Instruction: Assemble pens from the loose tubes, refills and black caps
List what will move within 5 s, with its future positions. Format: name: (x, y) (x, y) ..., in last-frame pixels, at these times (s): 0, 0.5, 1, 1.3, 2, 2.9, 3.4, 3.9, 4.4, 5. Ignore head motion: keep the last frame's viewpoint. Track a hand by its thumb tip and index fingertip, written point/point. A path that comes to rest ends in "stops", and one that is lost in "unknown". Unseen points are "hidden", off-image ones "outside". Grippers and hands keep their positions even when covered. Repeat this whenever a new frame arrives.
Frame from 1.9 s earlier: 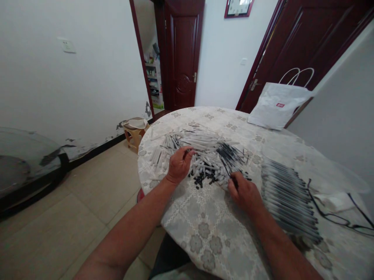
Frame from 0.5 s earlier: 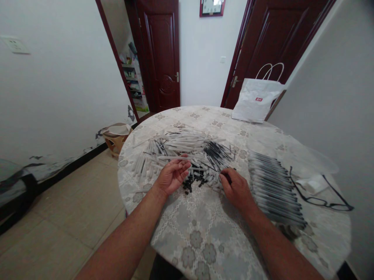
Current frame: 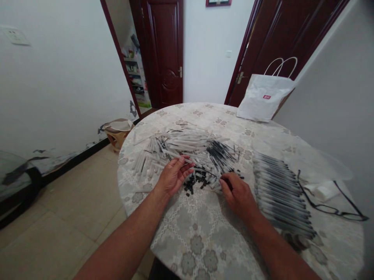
translucent pen tube: (178, 159) (179, 160) (184, 161) (189, 165) (193, 168) (189, 166) (188, 167) (190, 168) (199, 173) (196, 172)
left hand: (185, 158)/(186, 158) (189, 161)/(190, 160) (192, 162)/(193, 160) (196, 163)/(196, 164) (198, 167)/(196, 166) (198, 168)/(196, 166) (197, 167)/(194, 165) (196, 168)/(195, 165) (202, 176)/(202, 173) (205, 176)/(203, 173)
right hand: (222, 181)/(220, 182) (223, 181)/(221, 180) (224, 181)/(221, 180) (227, 180)/(222, 179) (227, 180)/(227, 181) (223, 189)/(222, 187) (206, 191)/(205, 191) (217, 183)/(213, 179) stops

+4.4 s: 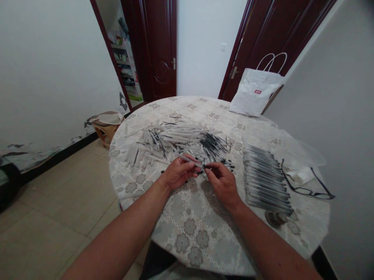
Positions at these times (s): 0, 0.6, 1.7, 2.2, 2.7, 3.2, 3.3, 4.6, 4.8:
translucent pen tube: (192, 162) (189, 162) (190, 164) (189, 163) (190, 163) (190, 164) (191, 165) (197, 168) (197, 169)
left hand: (195, 164)/(195, 162) (197, 165)/(196, 163) (201, 168)/(198, 167) (202, 169)/(199, 167) (202, 169)/(200, 167) (203, 170)/(201, 168) (203, 170)/(201, 169) (149, 173)/(148, 172) (155, 170)/(156, 172)
right hand: (206, 171)/(207, 167) (208, 171)/(207, 167) (208, 171)/(207, 173) (210, 170)/(208, 179) (211, 170)/(208, 179) (211, 172)/(209, 177) (210, 174)/(208, 177) (211, 172)/(209, 173) (211, 172)/(210, 173)

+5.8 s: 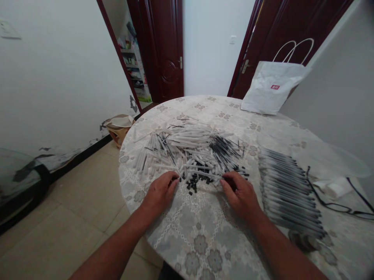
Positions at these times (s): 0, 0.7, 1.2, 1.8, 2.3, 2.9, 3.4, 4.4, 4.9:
translucent pen tube: (205, 174) (209, 169) (209, 171) (215, 169) (213, 168) (211, 168) (213, 167) (254, 174) (284, 178)
small black pen cap: (178, 179) (187, 171) (188, 169) (199, 160) (197, 161) hidden hidden hidden hidden
left hand: (178, 181)/(180, 180) (188, 179)/(190, 174) (190, 173)/(190, 171) (194, 156)/(192, 153) (195, 159)/(194, 156) (195, 159)/(194, 156) (197, 160)/(196, 157) (188, 157)/(189, 157) (180, 160)/(183, 156)
right hand: (223, 182)/(223, 179) (229, 178)/(228, 175) (229, 179)/(228, 176) (233, 177)/(233, 174) (231, 179)/(231, 175) (227, 179)/(223, 176) (228, 175)/(224, 177) (262, 178)/(259, 177) (294, 182)/(290, 181)

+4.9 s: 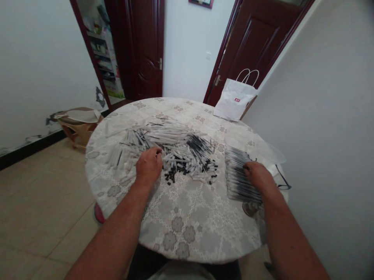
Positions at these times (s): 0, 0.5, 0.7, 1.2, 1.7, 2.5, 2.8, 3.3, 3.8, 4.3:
translucent pen tube: hidden hidden (167, 156) (166, 155) (159, 146) (159, 146) (159, 146) (157, 146) (158, 147) (174, 154)
thin black pen refill: hidden hidden hidden (200, 153) (202, 150) (198, 152) (197, 151) (196, 150) (196, 151) (188, 159)
left hand: (159, 155)/(162, 152) (163, 160)/(167, 156) (168, 162)/(170, 159) (170, 156)/(173, 154) (160, 146)/(161, 146) (160, 146)/(161, 146) (160, 146)/(161, 146) (157, 145)/(158, 146) (159, 146)/(159, 147) (175, 155)/(176, 155)
right hand: (246, 170)/(244, 169) (207, 164)/(207, 164) (199, 166)/(202, 166) (206, 158)/(204, 159) (215, 156)/(209, 153) (212, 157)/(207, 154) (211, 157)/(206, 154) (210, 158)/(205, 154) (209, 158)/(206, 155) (196, 166)/(192, 161)

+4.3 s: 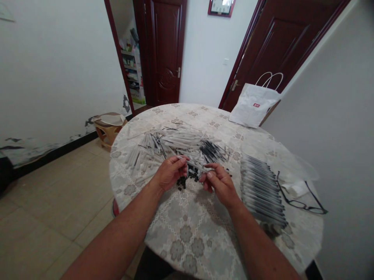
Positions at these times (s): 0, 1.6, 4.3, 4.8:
left hand: (187, 160)/(189, 160) (187, 159)/(188, 158) (194, 166)/(196, 166) (195, 167)/(196, 167)
right hand: (209, 173)/(205, 168) (206, 170)/(204, 167) (203, 174)/(203, 173) (203, 173)/(201, 176)

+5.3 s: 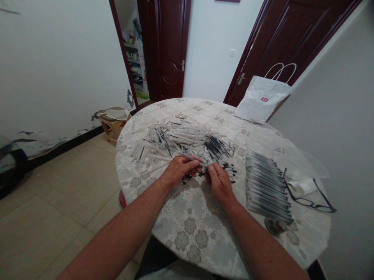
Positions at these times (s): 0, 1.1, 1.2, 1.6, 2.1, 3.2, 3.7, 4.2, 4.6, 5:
translucent pen tube: (194, 159) (214, 155) (214, 154) (215, 154) (203, 156) (195, 158) (194, 160) (196, 160) (225, 164) (267, 168)
left hand: (200, 162)/(201, 162) (197, 169)/(199, 165) (198, 170)/(200, 166) (197, 169)/(197, 167) (183, 149)/(180, 145) (184, 150)/(183, 147) (185, 150)/(185, 149) (189, 150)/(187, 148) (193, 154)/(191, 155) (187, 151)/(186, 152)
right hand: (209, 167)/(207, 177) (224, 161)/(222, 158) (223, 161)/(221, 158) (222, 162)/(219, 159) (215, 167)/(212, 165) (207, 171)/(204, 166) (205, 171)/(201, 169) (203, 168)/(202, 170) (233, 169)/(232, 169) (274, 171)/(270, 170)

